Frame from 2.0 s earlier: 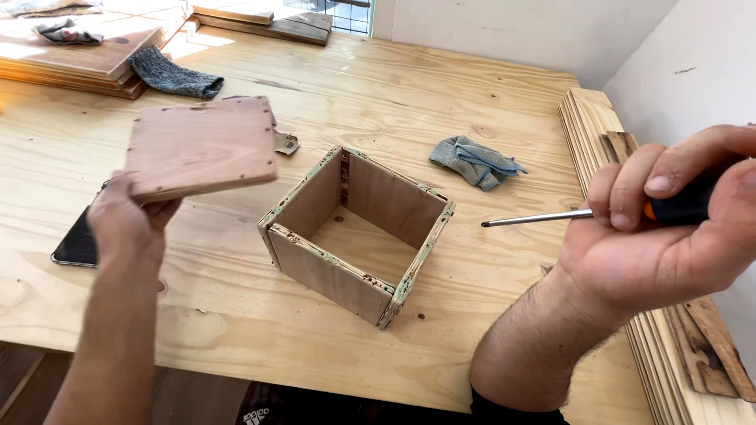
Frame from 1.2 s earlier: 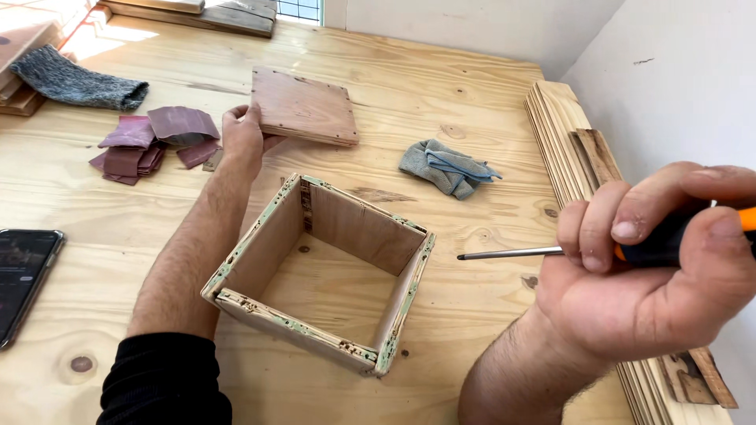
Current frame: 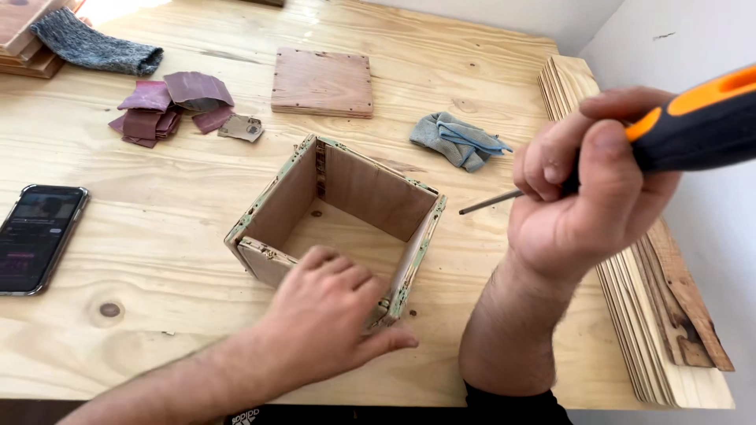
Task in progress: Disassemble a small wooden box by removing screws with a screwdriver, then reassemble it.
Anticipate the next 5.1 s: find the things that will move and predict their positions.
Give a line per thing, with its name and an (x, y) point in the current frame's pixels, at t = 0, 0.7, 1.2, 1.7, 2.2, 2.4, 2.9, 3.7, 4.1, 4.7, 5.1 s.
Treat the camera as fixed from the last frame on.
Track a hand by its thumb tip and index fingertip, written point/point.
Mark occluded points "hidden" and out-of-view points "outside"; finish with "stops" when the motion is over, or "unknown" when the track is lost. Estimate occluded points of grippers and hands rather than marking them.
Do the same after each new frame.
black and orange screwdriver: (644, 144) outside outside (701, 163) (673, 92) (659, 103) (601, 85) (616, 94) (570, 72) (595, 73) (667, 72)
small wooden box: (337, 227) (414, 200) (412, 205) (414, 192) (411, 189) stops
left hand: (417, 339)/(375, 297) (367, 167)/(330, 202) (388, 191)/(366, 157) (499, 236)/(507, 241) (485, 224)/(482, 245) (482, 225)/(477, 241) (481, 248)/(457, 229) (467, 233)/(479, 229) (475, 239)/(469, 228) (450, 241)/(461, 235) (467, 240)/(471, 228)
right hand: (610, 130)/(596, 116) outside/(736, 157) outside/(736, 172) (741, 175)/outside (644, 110)/(724, 53) (630, 119)/(720, 58) (649, 116)/(613, 53) (557, 117)/(566, 40) (539, 115)/(563, 38) (564, 118)/(594, 36) (657, 115)/(641, 26)

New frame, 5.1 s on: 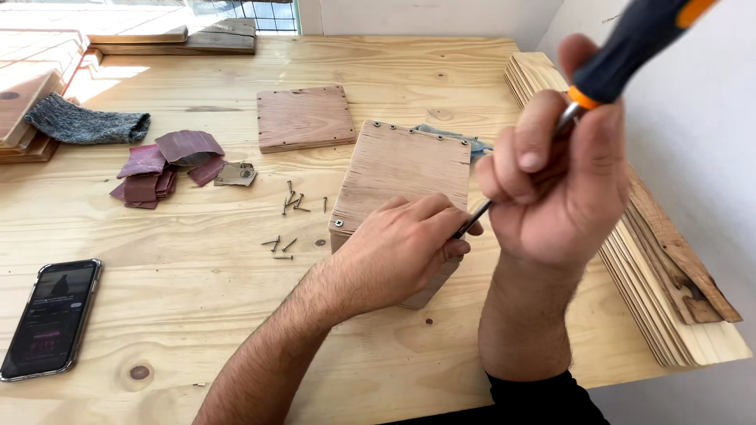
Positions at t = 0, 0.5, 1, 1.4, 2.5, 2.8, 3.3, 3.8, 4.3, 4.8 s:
black and orange screwdriver: (597, 80) (537, 81) (474, 109) (495, 112) (546, 87) (439, 122) (485, 16) (426, 117) (425, 91) (452, 108)
small wooden box: (399, 210) (402, 215) (394, 216) (396, 216) (400, 219) (398, 224) (397, 224) (405, 228) (412, 230) (416, 233)
left hand: (462, 246)/(463, 234) (405, 200)/(418, 204) (435, 240)/(424, 239) (433, 241)/(420, 237) (441, 247)/(415, 243) (437, 248)/(412, 244) (436, 241)/(432, 244) (428, 219)/(431, 231) (446, 226)/(416, 226) (436, 226)/(452, 231)
right hand: (595, 118)/(568, 43) (545, 106)/(533, 60) (468, 142)/(460, 89) (491, 149)/(451, 144) (514, 58)/outside outside outside outside outside outside

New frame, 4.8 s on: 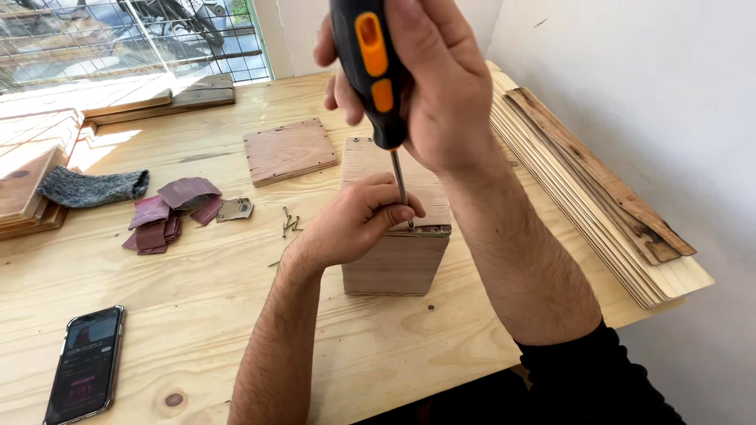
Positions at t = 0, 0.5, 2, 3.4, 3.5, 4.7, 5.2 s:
black and orange screwdriver: (382, 104) (387, 103) (394, 117) (404, 117) (398, 119) (413, 110) (405, 119)
left hand: (408, 209)/(422, 212) (417, 212)/(401, 217) (423, 222)/(399, 219) (425, 224)/(421, 221) (426, 228)/(419, 222) (429, 229)/(419, 223) (421, 222)/(422, 222)
right hand: outside/(347, 7) (408, 10)/(362, 19) (385, 20)/(414, 15) (421, 27)/outside (421, 29)/outside (474, 1)/outside (471, 19)/outside

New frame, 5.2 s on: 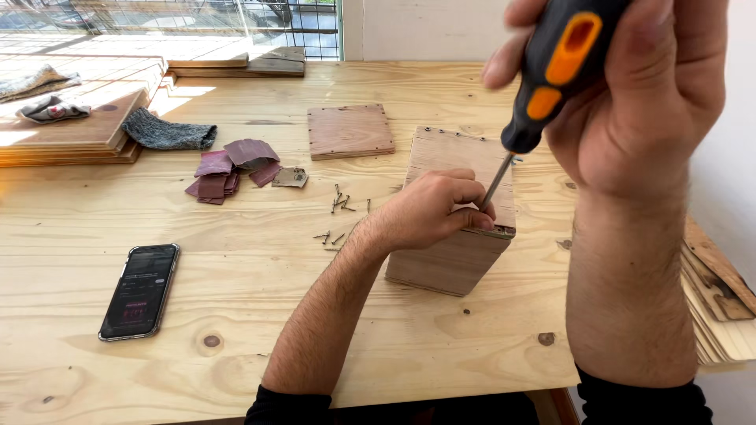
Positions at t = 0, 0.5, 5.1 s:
left hand: (490, 222)/(489, 221) (495, 226)/(471, 218) (492, 229)/(470, 223)
right hand: (653, 11)/outside outside unknown

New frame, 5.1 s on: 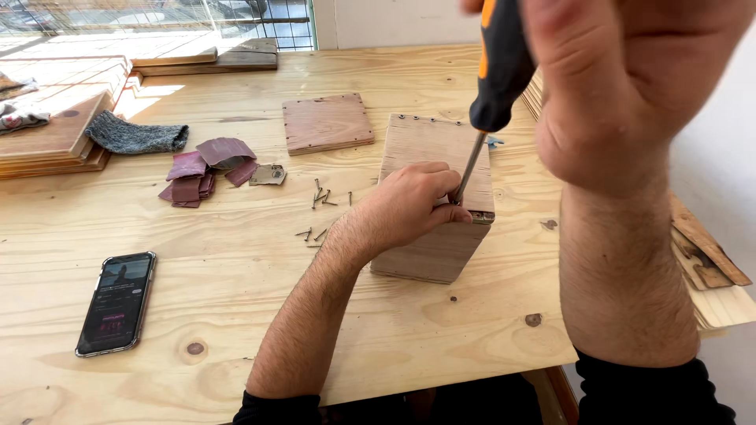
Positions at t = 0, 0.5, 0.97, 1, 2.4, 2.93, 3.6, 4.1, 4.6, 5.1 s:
black and orange screwdriver: hidden hidden hidden hidden (630, 181) (605, 172) (612, 160) (625, 153) (617, 154) (617, 152)
left hand: (470, 215)/(448, 210) (462, 213)/(447, 209) (469, 214)/(444, 205) (469, 214)/(444, 205) (379, 127)/(371, 154) (325, 191)/(322, 195) (390, 168)/(374, 174) (409, 185)/(381, 187) (465, 203)/(474, 198) (462, 203)/(470, 205)

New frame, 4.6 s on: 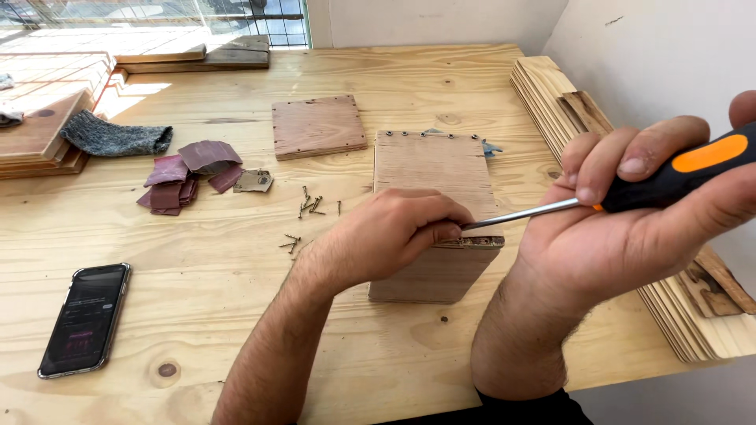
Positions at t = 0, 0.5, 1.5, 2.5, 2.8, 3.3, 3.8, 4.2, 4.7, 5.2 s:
black and orange screwdriver: (632, 194) (632, 191) (563, 95) (518, 91) (503, 90) (542, 89) (534, 80) (531, 78) (536, 75) (544, 76)
left hand: (457, 231)/(467, 223) (454, 228)/(463, 230) (449, 221)/(464, 219) (448, 229)/(446, 224) (454, 231)/(438, 223) (457, 237)/(443, 225) (454, 242)/(434, 224) (451, 243)/(436, 222) (457, 243)/(434, 223) (460, 244)/(430, 229)
right hand: outside/(729, 100) outside/(729, 98) (575, 102)/(600, 45) (526, 107)/(508, 53) (499, 117)/(508, 61) (500, 108)/(508, 51) (502, 108)/(511, 42) (515, 108)/(515, 41) (520, 107)/(522, 39) (536, 111)/(534, 40)

